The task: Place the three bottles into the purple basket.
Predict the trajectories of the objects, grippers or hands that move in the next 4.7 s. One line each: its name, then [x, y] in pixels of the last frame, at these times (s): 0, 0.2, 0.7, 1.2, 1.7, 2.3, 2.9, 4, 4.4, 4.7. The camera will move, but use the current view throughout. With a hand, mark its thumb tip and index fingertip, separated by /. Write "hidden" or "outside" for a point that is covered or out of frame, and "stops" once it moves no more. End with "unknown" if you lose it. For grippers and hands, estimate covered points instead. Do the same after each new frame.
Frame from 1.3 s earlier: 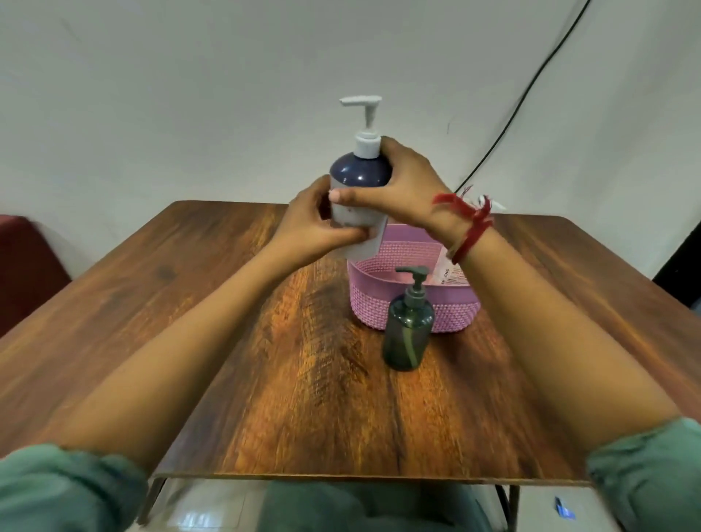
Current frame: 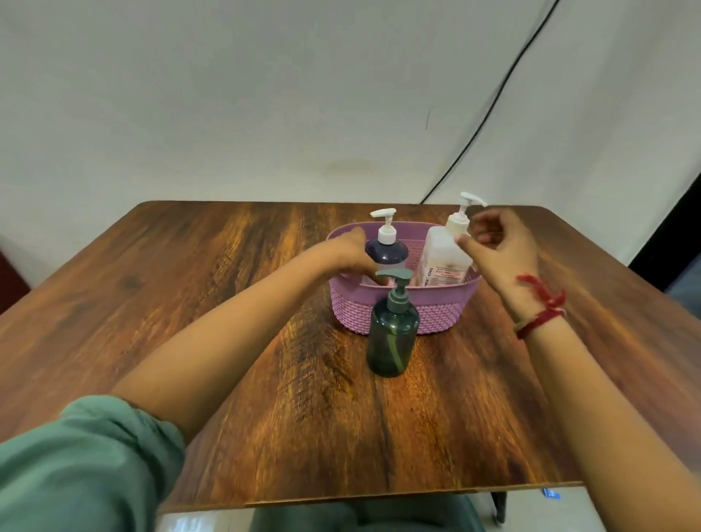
dark blue pump bottle with white label: [386, 263] [389, 261] [405, 259] [401, 262] [401, 262] [401, 262] [401, 262] [401, 262] [401, 264] [394, 266]
dark green pump bottle: [392, 336] [392, 336] [392, 336] [392, 336] [393, 334] [347, 252] [359, 244] [355, 269] stops
left hand: [386, 276]/[369, 238] [397, 280]/[383, 246] [412, 278]/[402, 243] [387, 248]/[358, 208] [379, 377]/[372, 324] [364, 279]/[335, 217] [380, 264]/[352, 224] [354, 269]/[350, 247] [376, 260]/[356, 256] [375, 264]/[356, 247]
right hand: [456, 236]/[472, 219] [464, 262]/[480, 234] [439, 264]/[459, 228] [462, 264]/[480, 234] [376, 358]/[401, 298] [337, 272]/[367, 206] [495, 225]/[505, 208] [387, 226]/[415, 202] [400, 230]/[406, 208] [398, 237]/[390, 206]

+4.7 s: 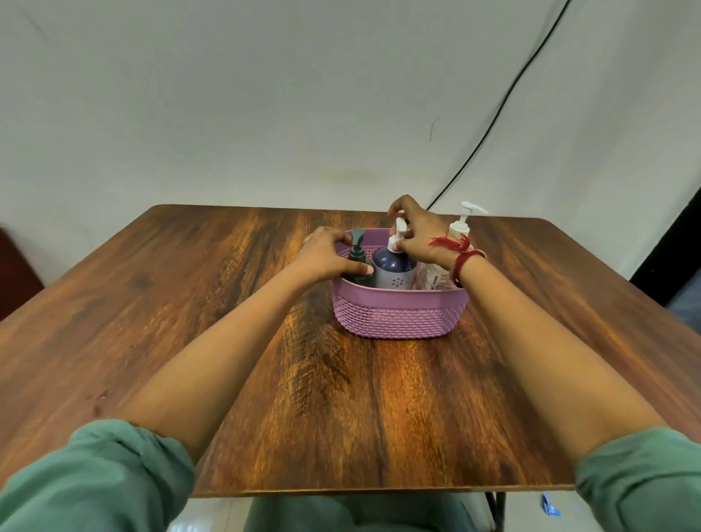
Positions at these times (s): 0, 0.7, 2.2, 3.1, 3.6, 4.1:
white square pump bottle: [441, 269] [441, 269] [441, 269] [441, 255] [445, 236] [447, 229]
purple woven plastic basket: [401, 291] [401, 291] [401, 291] [403, 281] [403, 260] [406, 257]
left hand: [375, 268]/[358, 251] [366, 267]/[348, 239] [372, 265]/[337, 228] [345, 228]/[350, 235] [345, 232]/[342, 238] [345, 230]/[340, 238]
right hand: [398, 243]/[391, 213] [455, 229]/[490, 208] [461, 243]/[491, 229] [443, 270]/[446, 233] [442, 264]/[449, 237] [451, 266]/[451, 221]

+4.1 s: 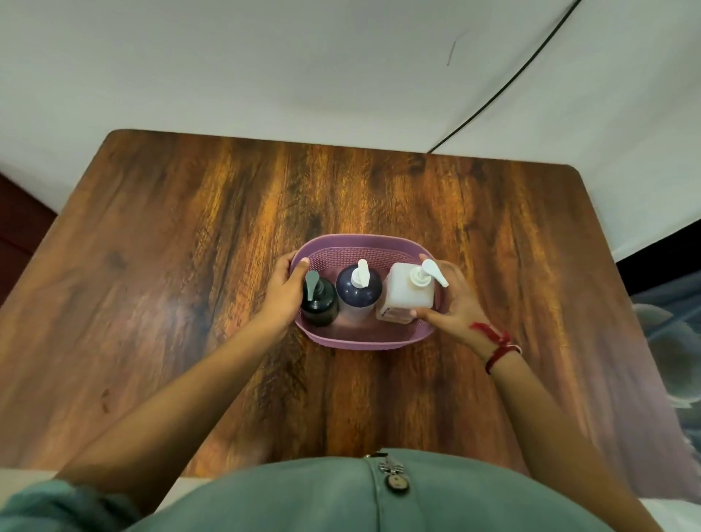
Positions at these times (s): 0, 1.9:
dark blue pump bottle with white label: [358, 290] [334, 160]
dark green pump bottle: [318, 301] [300, 170]
white square pump bottle: [405, 293] [374, 155]
purple woven plastic basket: [366, 294] [338, 164]
left hand: [305, 257]/[303, 252] [277, 136]/[280, 139]
right hand: [409, 312]/[422, 258] [398, 153]/[394, 154]

